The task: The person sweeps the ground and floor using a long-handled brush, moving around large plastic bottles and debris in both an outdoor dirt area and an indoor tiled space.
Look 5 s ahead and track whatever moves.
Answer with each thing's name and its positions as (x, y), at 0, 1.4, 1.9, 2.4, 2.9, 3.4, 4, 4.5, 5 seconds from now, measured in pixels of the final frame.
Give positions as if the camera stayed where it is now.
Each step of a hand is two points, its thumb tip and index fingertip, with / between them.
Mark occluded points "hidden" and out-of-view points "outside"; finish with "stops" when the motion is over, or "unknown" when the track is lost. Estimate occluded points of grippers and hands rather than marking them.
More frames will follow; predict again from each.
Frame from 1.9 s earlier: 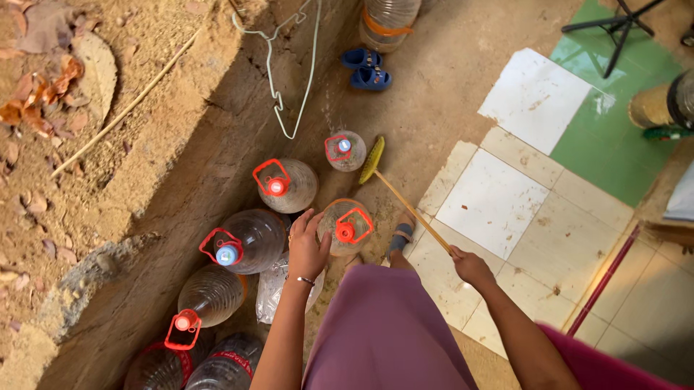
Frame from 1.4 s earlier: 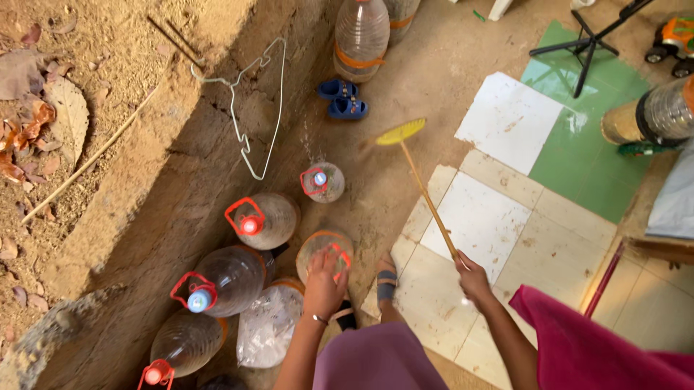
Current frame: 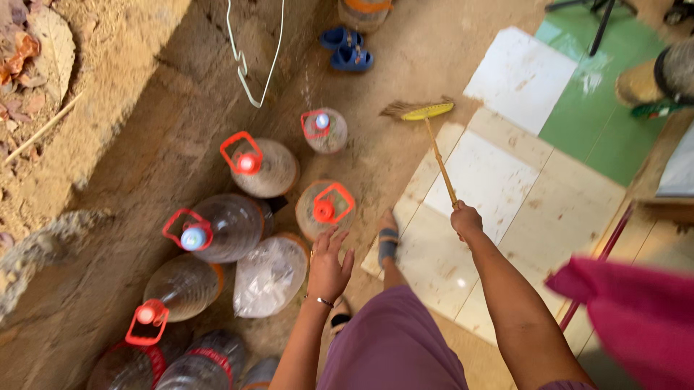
long-handled broom with yellow head: (437, 152) (434, 298) (458, 299) (487, 265) (498, 246) (537, 214) (557, 272) (615, 238) (682, 155)
left hand: (351, 252)/(346, 232) (352, 311)/(352, 292) (415, 310)/(416, 291) (457, 283)/(459, 266) (505, 210)/(515, 197) (547, 196)/(559, 187) (622, 201)/(634, 191) (670, 173)/(683, 160) outside
right hand: (456, 208)/(452, 204) outside/(460, 385) outside/(482, 372) (493, 357)/(495, 340) (477, 325)/(481, 308) (502, 286)/(508, 274) (532, 350)/(542, 334) (588, 306)/(586, 305) (664, 208)/(651, 209)

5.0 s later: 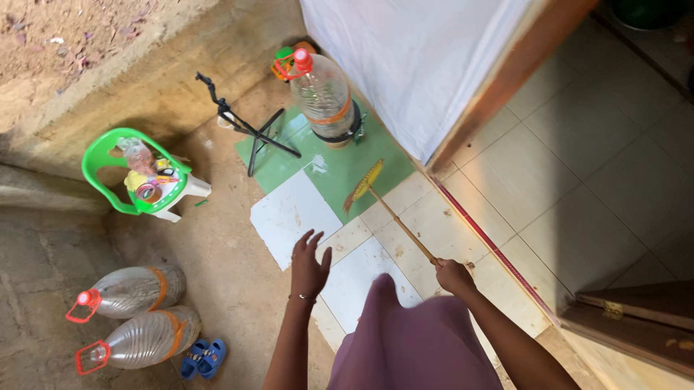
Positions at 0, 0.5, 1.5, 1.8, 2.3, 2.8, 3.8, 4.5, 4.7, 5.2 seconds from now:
long-handled broom with yellow head: (393, 214) (322, 201) (306, 179) (308, 186) (290, 183) (325, 191) (310, 196) (387, 243) (343, 202) (414, 259)
left hand: (329, 249)/(322, 233) (314, 222)/(305, 210) (251, 238)/(243, 228) (252, 253)/(244, 243) (254, 248)/(245, 239) (250, 213)/(244, 203) (259, 194)/(256, 182) (287, 208)/(288, 194) (285, 219)/(285, 205) (292, 228)/(294, 214)
right hand: (434, 263)/(433, 261) (378, 216)/(364, 214) (357, 210)/(358, 205) (362, 218)/(360, 211) (342, 200)/(337, 195) (380, 229)/(376, 219) (359, 250)/(350, 232) (420, 320)/(422, 305) (373, 269)/(373, 253) (436, 335)/(440, 324)

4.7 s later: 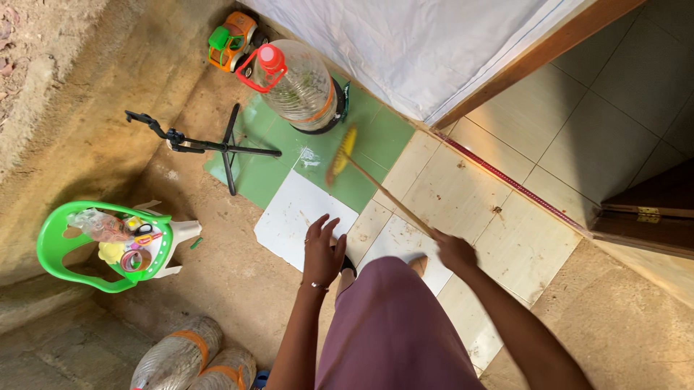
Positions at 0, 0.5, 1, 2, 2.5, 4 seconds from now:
long-handled broom with yellow head: (380, 186) (475, 221) (391, 164) (389, 215) (545, 323) (499, 246)
left hand: (344, 237)/(338, 221) (355, 244)/(350, 227) (346, 245)/(343, 227) (388, 249)/(389, 230) (451, 253)/(456, 235) (515, 193)/(526, 179)
right hand: (440, 247)/(432, 229) (529, 291)/(527, 278) (438, 227)/(432, 211) (433, 284)/(425, 263) outside (499, 335)/(501, 309)

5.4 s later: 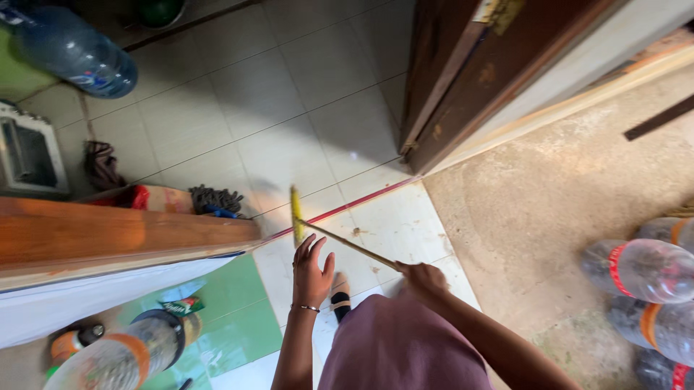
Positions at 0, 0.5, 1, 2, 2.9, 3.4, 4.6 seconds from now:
long-handled broom with yellow head: (338, 238) (374, 233) (410, 251) (442, 224) (463, 310) (485, 282) (531, 271)
left hand: (331, 256)/(324, 240) (304, 248)/(298, 232) (328, 236)/(327, 219) (412, 228)/(410, 211) (465, 196)/(472, 185) (458, 200)/(466, 189) (539, 210)/(545, 198)
right hand: (408, 273)/(396, 262) (439, 280)/(426, 266) (463, 318)/(456, 303) (506, 273)/(495, 263) (439, 330)/(435, 335) (451, 325)/(446, 324) (505, 277)/(499, 287)

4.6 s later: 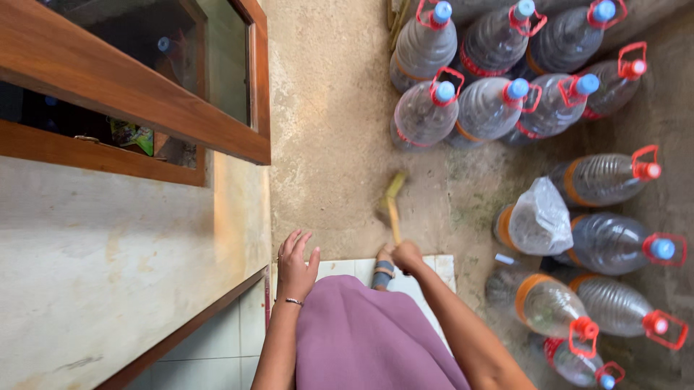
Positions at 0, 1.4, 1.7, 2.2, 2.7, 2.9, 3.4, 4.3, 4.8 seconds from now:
long-handled broom with yellow head: (394, 216) (325, 163) (347, 194) (335, 87) (319, 167) (324, 57) (355, 142) (333, 58) (352, 18)
left hand: (317, 248)/(309, 232) (303, 195)/(288, 198) (357, 201)/(341, 207) (357, 188)/(341, 195) (366, 207)/(349, 214) (362, 190)/(345, 195) (351, 151)/(334, 152) (334, 87)/(317, 87) (308, 38)/(293, 33)
right hand: (389, 247)/(397, 255) (384, 116)/(383, 120) (388, 133)/(376, 144) (404, 20)/(388, 29) (361, 106)/(350, 116) (371, 17)/(370, 22) (410, 84)/(400, 95) (396, 14)/(392, 26) outside

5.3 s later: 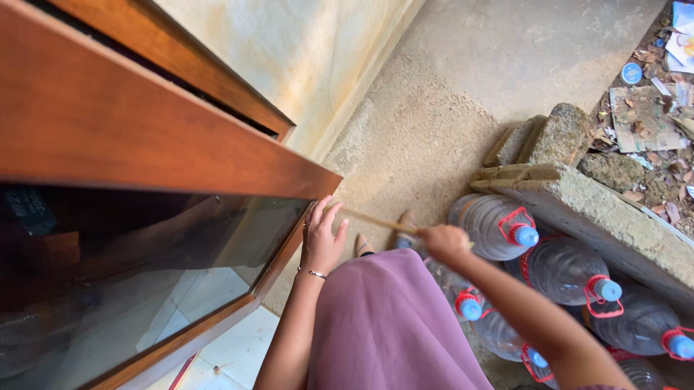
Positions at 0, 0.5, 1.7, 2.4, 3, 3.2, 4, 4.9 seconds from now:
long-handled broom with yellow head: (374, 220) (411, 144) (455, 69) (588, 47) (522, 24) (605, 1) outside (547, 2)
left hand: (345, 222)/(340, 203) (372, 184)/(364, 165) (446, 70)/(445, 52) (452, 6)/outside outside outside outside outside
right hand: (425, 236)/(419, 234) (476, 153)/(467, 154) (512, 112)/(511, 123) (628, 99)/(619, 105) (578, 62)/(573, 66) (650, 45)/(639, 45) (620, 2)/outside (601, 48)/(592, 54)

